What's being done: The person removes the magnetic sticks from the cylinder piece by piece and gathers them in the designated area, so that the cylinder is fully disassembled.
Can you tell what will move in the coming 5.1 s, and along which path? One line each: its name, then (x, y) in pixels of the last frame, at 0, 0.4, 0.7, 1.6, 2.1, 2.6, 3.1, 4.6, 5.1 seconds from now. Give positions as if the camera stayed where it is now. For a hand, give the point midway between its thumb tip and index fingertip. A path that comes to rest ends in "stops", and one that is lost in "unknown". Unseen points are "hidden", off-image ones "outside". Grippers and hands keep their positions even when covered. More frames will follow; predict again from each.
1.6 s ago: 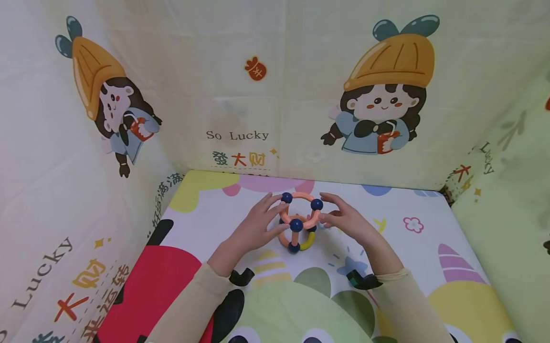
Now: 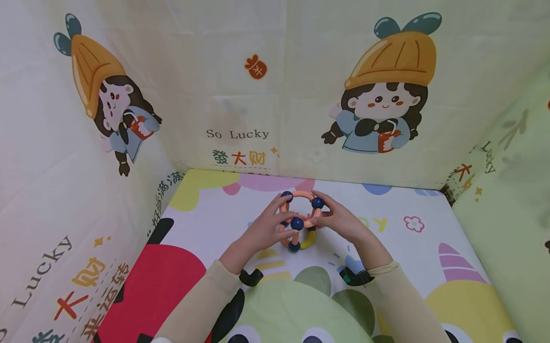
curved peach magnetic stick: (313, 220) (313, 219) (313, 220) (313, 221) (314, 221) (313, 220) (313, 220) (293, 228) (286, 225)
dark blue magnetic ball: (317, 203) (317, 202) (318, 202) (318, 203) (317, 202) (317, 202) (317, 202) (311, 217) (305, 220)
left hand: (297, 228) (297, 227) (297, 227) (289, 220) (287, 235) (296, 248) (296, 251) (279, 237) (281, 224)
right hand: (312, 205) (312, 205) (311, 205) (315, 204) (317, 199) (318, 198) (317, 198) (311, 213) (307, 217)

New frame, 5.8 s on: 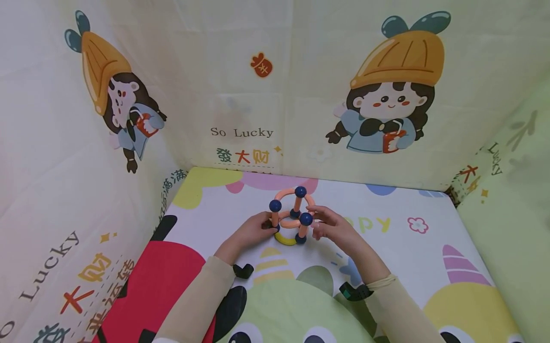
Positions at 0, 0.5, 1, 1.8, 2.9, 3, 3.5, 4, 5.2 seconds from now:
curved peach magnetic stick: (287, 223) (288, 223) (289, 223) (291, 224) (261, 225) (258, 224) (253, 217) (253, 216) (248, 213)
left hand: (279, 225) (265, 214) (295, 227) (299, 226) (268, 227) (265, 224) (259, 218) (257, 217) (274, 226)
right hand: (309, 217) (317, 203) (309, 202) (307, 204) (308, 205) (308, 205) (309, 205) (308, 204) (310, 190)

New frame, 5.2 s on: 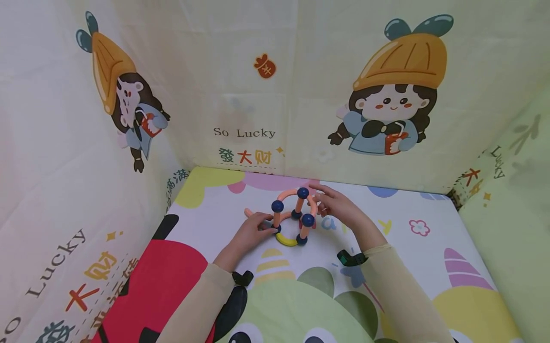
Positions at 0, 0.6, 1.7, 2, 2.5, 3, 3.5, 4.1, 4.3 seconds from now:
curved peach magnetic stick: (314, 205) (313, 206) (319, 218) stops
left hand: (275, 226) (278, 227) (289, 224) (289, 223) (280, 216) (287, 222) (305, 227) stops
right hand: (312, 190) (305, 192) (319, 201) (320, 203) (320, 203) (317, 207) stops

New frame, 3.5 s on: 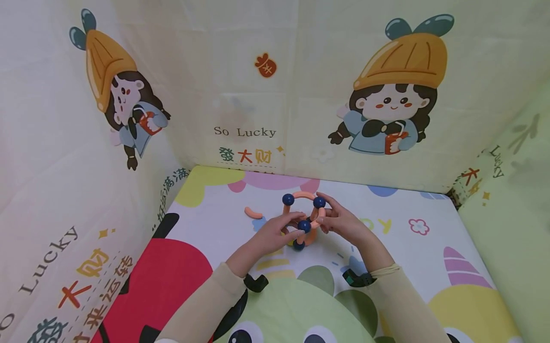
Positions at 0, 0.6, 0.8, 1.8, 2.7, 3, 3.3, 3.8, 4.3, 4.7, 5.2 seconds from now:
dark blue magnetic ball: (304, 226) (305, 225) (304, 225) (304, 226) (304, 225) (300, 223) (289, 222) (259, 207) (254, 204) stops
left hand: (306, 226) (306, 228) (306, 228) (308, 228) (308, 230) (305, 226) (294, 224) (261, 208) (254, 205) stops

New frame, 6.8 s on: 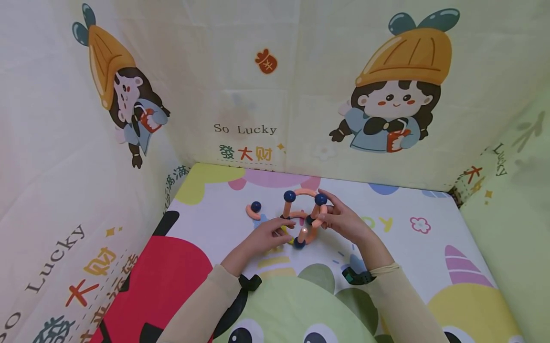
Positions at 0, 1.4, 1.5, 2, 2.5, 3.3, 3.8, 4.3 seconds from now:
straight peach magnetic stick: (302, 234) (301, 232) (301, 232) (301, 232) (300, 232) (301, 233) (284, 227) (264, 222)
left hand: (294, 233) (306, 240) (306, 240) (305, 239) (304, 241) (303, 242) (287, 234) (262, 226)

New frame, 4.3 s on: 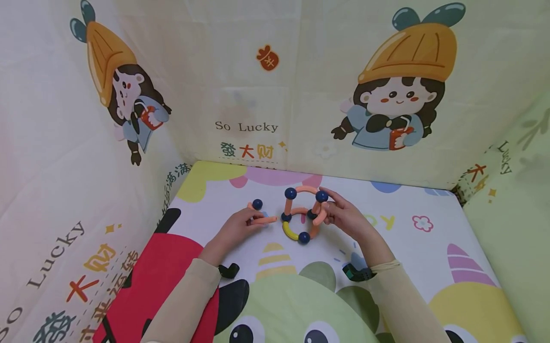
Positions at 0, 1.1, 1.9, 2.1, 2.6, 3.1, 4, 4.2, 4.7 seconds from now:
straight peach magnetic stick: (265, 220) (253, 218) (253, 218) (256, 219) hidden hidden hidden hidden hidden
curved peach magnetic stick: (321, 216) (321, 216) (321, 216) (321, 216) (323, 214) (325, 211) (329, 211) stops
left hand: (263, 224) (251, 218) (252, 218) (259, 207) (290, 188) (293, 194) stops

